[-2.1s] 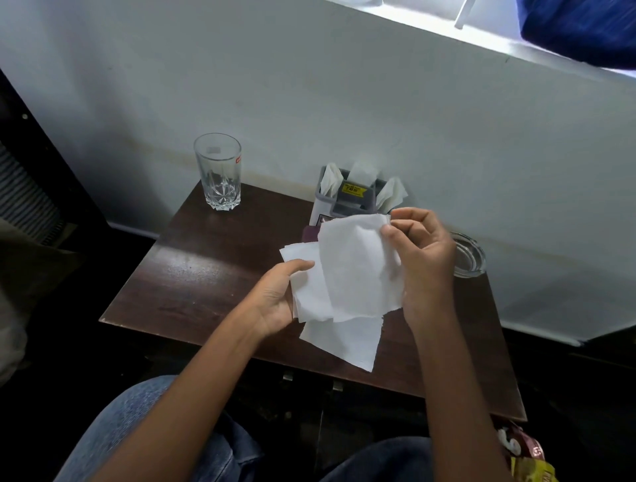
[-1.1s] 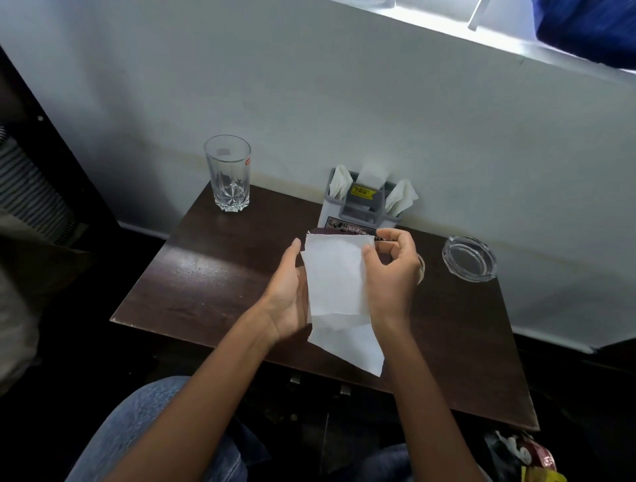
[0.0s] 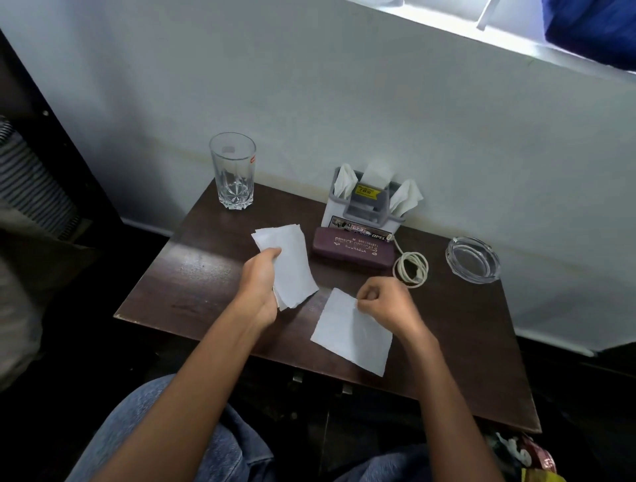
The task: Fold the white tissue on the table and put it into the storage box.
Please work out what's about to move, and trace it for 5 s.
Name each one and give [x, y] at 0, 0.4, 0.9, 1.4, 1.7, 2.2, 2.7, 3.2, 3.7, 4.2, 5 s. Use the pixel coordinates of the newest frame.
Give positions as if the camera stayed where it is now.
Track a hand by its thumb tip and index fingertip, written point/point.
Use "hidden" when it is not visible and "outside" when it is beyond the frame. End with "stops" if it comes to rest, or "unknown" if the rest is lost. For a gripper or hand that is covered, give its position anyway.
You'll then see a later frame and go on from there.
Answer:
stack of white tissues: [288, 264] [295, 264] [333, 270] [340, 270] [339, 269] [336, 270] [339, 275] [344, 323] [360, 280] [354, 265] [357, 272]
single white tissue: [352, 331] [364, 313] [404, 254] [346, 269] hidden hidden hidden hidden hidden hidden hidden
left hand: [282, 250]/[287, 253] [287, 248]/[295, 249] [315, 254]/[333, 253] [314, 249]/[339, 247] [309, 244]/[339, 243] [293, 231]/[341, 244] [330, 268]/[338, 257] [341, 311]/[340, 258] [333, 249]/[350, 269] [324, 262]/[328, 258] [316, 262]/[333, 257]
right hand: [360, 303]/[356, 303] [377, 288]/[377, 288] [397, 222]/[404, 210] [376, 244]/[377, 233] [375, 246]/[373, 234] [374, 249]/[373, 241] [373, 250]/[371, 241] [355, 291]/[350, 265] [376, 276]/[383, 241] [375, 266]/[390, 237] [381, 267]/[384, 261]

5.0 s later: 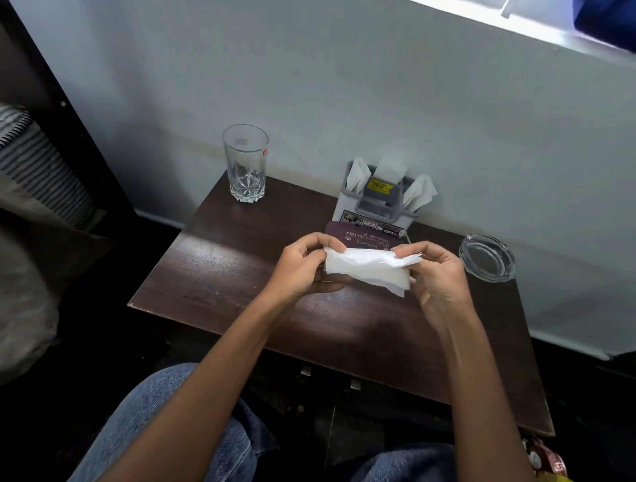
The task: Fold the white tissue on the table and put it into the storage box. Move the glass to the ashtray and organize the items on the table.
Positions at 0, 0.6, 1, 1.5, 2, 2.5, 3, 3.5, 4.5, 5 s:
stack of white tissues: [370, 267] [371, 262] [366, 262] [391, 227] [395, 170] [383, 182] [385, 188] stops
clear drinking glass: [246, 164] [246, 164] [246, 164] [246, 164] [246, 164] [246, 164] [246, 164] [246, 164] [247, 152] [480, 163]
left hand: [327, 256]/[346, 251] [338, 264]/[341, 248] [332, 261]/[337, 251] [318, 248]/[329, 241] [313, 254]/[329, 245] [311, 253]/[326, 246] [312, 251]/[326, 244] [293, 235]/[309, 225] [272, 242]/[286, 235] [347, 265]/[356, 241]
right hand: [394, 263]/[397, 257] [407, 252]/[400, 234] [388, 269]/[396, 249] [422, 229]/[432, 213] [427, 146]/[415, 126] [398, 174]/[387, 154] [400, 182]/[394, 168] [370, 140]/[364, 136] [226, 152]/[268, 134] [462, 148]/[512, 134]

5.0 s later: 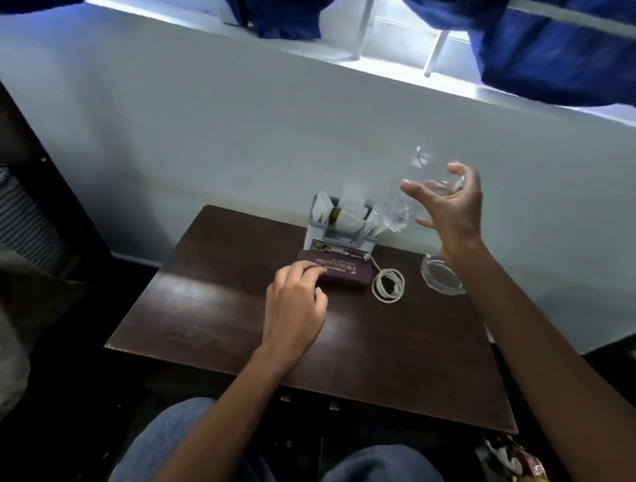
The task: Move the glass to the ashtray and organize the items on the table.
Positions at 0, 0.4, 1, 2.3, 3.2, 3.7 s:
clear drinking glass: [417, 194] [493, 239] [470, 255] [410, 234] stops
round glass ashtray: [444, 274] [444, 274] [444, 274] [402, 257] stops
left hand: [316, 289]/[323, 267] [394, 326]/[401, 303] [399, 318]/[409, 295] [363, 306]/[359, 268] [361, 309]/[360, 269] [359, 297]/[357, 263]
right hand: [402, 182]/[443, 168] [474, 228]/[510, 223] [452, 252]/[487, 238] [423, 260]/[419, 261] [396, 288]/[403, 284] [405, 276]/[406, 283]

